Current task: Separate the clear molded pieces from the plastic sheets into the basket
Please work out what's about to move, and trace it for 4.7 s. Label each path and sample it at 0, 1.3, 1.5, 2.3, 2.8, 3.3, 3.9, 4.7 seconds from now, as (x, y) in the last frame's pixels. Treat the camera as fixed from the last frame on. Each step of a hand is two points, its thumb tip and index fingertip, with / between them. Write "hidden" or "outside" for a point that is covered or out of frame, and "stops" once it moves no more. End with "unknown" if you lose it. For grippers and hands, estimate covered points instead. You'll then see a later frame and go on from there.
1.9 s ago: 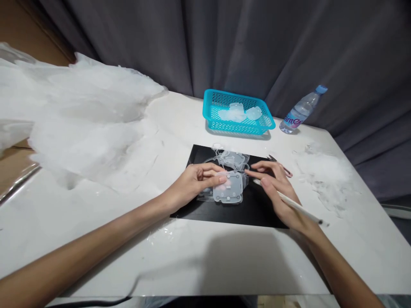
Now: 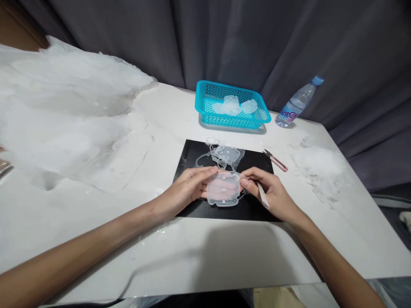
white flat craft knife: (263, 194) (263, 191) (261, 189) (242, 194) (261, 199) (266, 207) (257, 175) (249, 201)
clear molded piece: (223, 189) (222, 194) (222, 198) (232, 207) (226, 203) (225, 202) (230, 164) (226, 156)
clear molded piece: (205, 174) (205, 174) (205, 174) (205, 174) (205, 174) (205, 174) (208, 180) (213, 177)
stringy clear plastic trimmings: (217, 160) (218, 162) (220, 163) (224, 166) (236, 163) (243, 172) (219, 166) (219, 166)
left hand: (222, 170)/(234, 176) (229, 185)/(235, 184) (230, 193)/(234, 191) (228, 209)/(230, 213) (228, 191)/(225, 197) (226, 191)/(227, 195) (206, 208)/(217, 193) (204, 219)/(219, 196)
right hand: (241, 181)/(239, 186) (242, 177)/(238, 186) (241, 177)/(233, 186) (233, 181)/(235, 188) (246, 176)/(238, 174) (238, 188)/(234, 187) (242, 153)/(242, 157) (223, 195)/(222, 196)

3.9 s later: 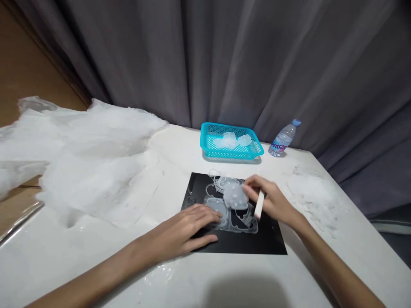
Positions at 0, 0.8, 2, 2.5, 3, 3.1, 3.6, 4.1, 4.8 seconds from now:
white flat craft knife: (259, 204) (255, 231) (255, 239) (251, 245) (257, 247) (261, 198) (257, 244) (272, 240) (258, 232)
clear molded piece: (235, 195) (232, 186) stops
clear molded piece: (216, 210) (221, 207) (222, 207) (222, 208) (220, 206) (232, 183) (220, 205) (221, 211) (222, 206)
stringy clear plastic trimmings: (243, 219) (243, 219) (243, 219) (227, 198) (223, 197) (234, 201) (222, 202) (238, 207) (224, 190)
left hand: (215, 239)/(224, 223) (213, 251)/(226, 227) (216, 255)/(225, 227) (215, 247)/(223, 228) (223, 249)/(221, 237) (223, 250)/(220, 240) (218, 199)/(219, 219) (222, 207)/(224, 214) (218, 202)/(228, 201)
right hand: (245, 185)/(245, 188) (230, 225)/(229, 226) (231, 232)/(228, 231) (227, 231)/(225, 231) (233, 209)/(228, 208) (242, 186)/(238, 185) (233, 223)/(225, 214) (252, 205)/(242, 213) (235, 215)/(232, 212)

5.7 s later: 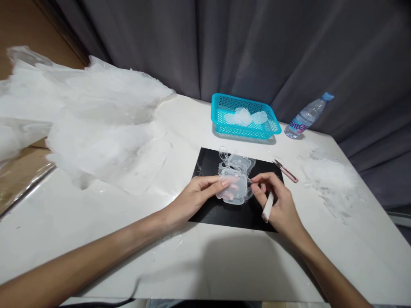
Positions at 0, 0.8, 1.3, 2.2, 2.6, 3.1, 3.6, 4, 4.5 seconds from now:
white flat craft knife: (268, 206) (237, 192) (270, 196) (272, 179) (249, 177) (353, 173) (354, 172) (293, 180) (261, 201)
clear molded piece: (233, 187) (234, 205) (232, 204) (224, 195) (220, 190) (221, 178) (225, 178) (224, 178) (199, 191)
stringy clear plastic trimmings: (244, 184) (225, 176) (234, 176) (254, 182) (253, 186) (338, 182) (330, 182) hidden hidden
left hand: (231, 182)/(239, 183) (231, 207)/(237, 210) (235, 197)/(233, 208) (233, 184)/(230, 192) (223, 171)/(233, 179) (216, 155)/(232, 167) (213, 151)/(238, 165) (216, 152)/(237, 166) (207, 153)/(238, 180)
right hand: (254, 186)/(253, 183) (233, 178)/(237, 187) (250, 178)/(247, 180) (267, 165)/(267, 165) (252, 163)/(249, 167) (348, 162)/(353, 170) (355, 163)/(346, 167) (294, 165)/(290, 164) (260, 182)/(257, 179)

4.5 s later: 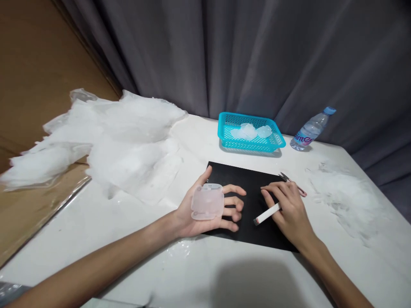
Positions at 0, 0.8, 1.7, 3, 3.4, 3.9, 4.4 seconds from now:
white flat craft knife: (267, 214) (271, 213) (268, 214) (261, 206) (258, 211) stops
clear molded piece: (207, 202) (210, 211) (211, 203) (237, 133) stops
left hand: (214, 167)/(243, 192) (220, 178)/(257, 204) (215, 170)/(251, 188) (243, 101)/(231, 105) (177, 127)/(161, 145) (159, 132)/(149, 149) (162, 135)/(155, 152)
right hand: (266, 194)/(262, 191) (266, 195)/(263, 193) (265, 195)/(262, 195) (262, 188)/(261, 194) (258, 193)/(257, 196) stops

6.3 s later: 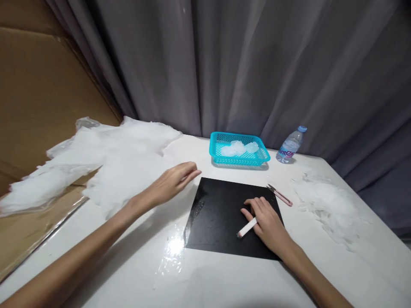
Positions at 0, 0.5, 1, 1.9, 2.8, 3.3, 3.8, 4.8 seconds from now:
white flat craft knife: (247, 228) (267, 233) (280, 223) (275, 224) (257, 200) (291, 194) (244, 227) (264, 235)
clear sheet of molded pieces: (177, 187) (236, 235) (250, 217) (248, 219) (240, 218) (246, 200) (224, 207) (233, 216)
left hand: (200, 177)/(193, 182) (270, 192)/(263, 210) (218, 186)/(217, 167) (241, 200)/(236, 184) (254, 182)/(243, 201) (244, 179)/(251, 178) (226, 174)/(225, 170) (224, 199)/(224, 172)
right hand: (246, 210)/(244, 206) (246, 217)/(247, 190) (256, 199)/(266, 213) (270, 229)/(277, 234) (253, 207)/(258, 214) (271, 192)/(270, 191) (234, 238)/(241, 229) (262, 236)/(272, 244)

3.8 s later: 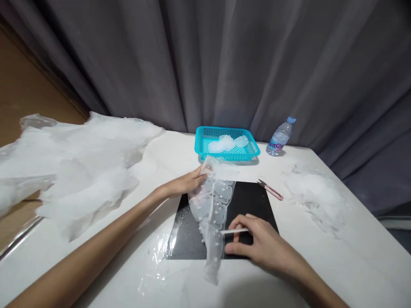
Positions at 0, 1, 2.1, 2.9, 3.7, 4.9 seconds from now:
white flat craft knife: (234, 231) (254, 237) (269, 210) (272, 211) (268, 213) (274, 180)
clear sheet of molded pieces: (213, 210) (222, 220) (227, 222) stops
clear molded piece: hidden (229, 186) (239, 195) (238, 195) (240, 194) (250, 169)
left hand: (213, 175)/(213, 169) (211, 203)/(212, 171) (241, 216)/(242, 196) (239, 212)/(239, 191) (243, 212)/(240, 194) (242, 215)/(234, 174)
right hand: (223, 245)/(231, 233) (252, 239)/(263, 245) (261, 203)/(257, 212) (247, 206)/(247, 208) (249, 207)/(245, 210) (259, 167)/(253, 169)

